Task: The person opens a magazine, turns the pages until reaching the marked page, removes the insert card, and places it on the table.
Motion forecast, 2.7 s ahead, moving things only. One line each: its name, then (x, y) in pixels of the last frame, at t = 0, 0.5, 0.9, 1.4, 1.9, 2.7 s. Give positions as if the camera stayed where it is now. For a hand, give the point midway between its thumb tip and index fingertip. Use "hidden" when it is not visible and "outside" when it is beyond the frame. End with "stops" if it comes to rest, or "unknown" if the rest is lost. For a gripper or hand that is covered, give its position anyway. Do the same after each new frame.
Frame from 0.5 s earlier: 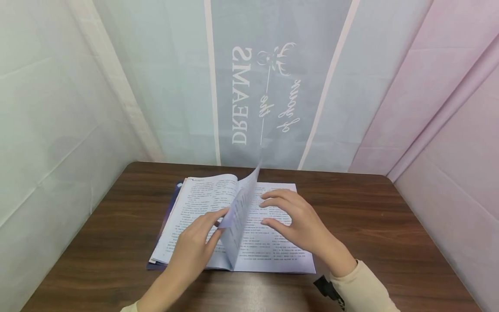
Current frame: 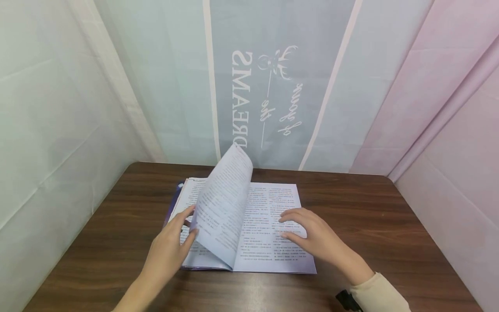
left hand: (197, 221) (182, 230) (176, 240) (173, 245) (175, 250) (175, 250)
right hand: (286, 232) (302, 243) (307, 252) (311, 258) (309, 254) (304, 236)

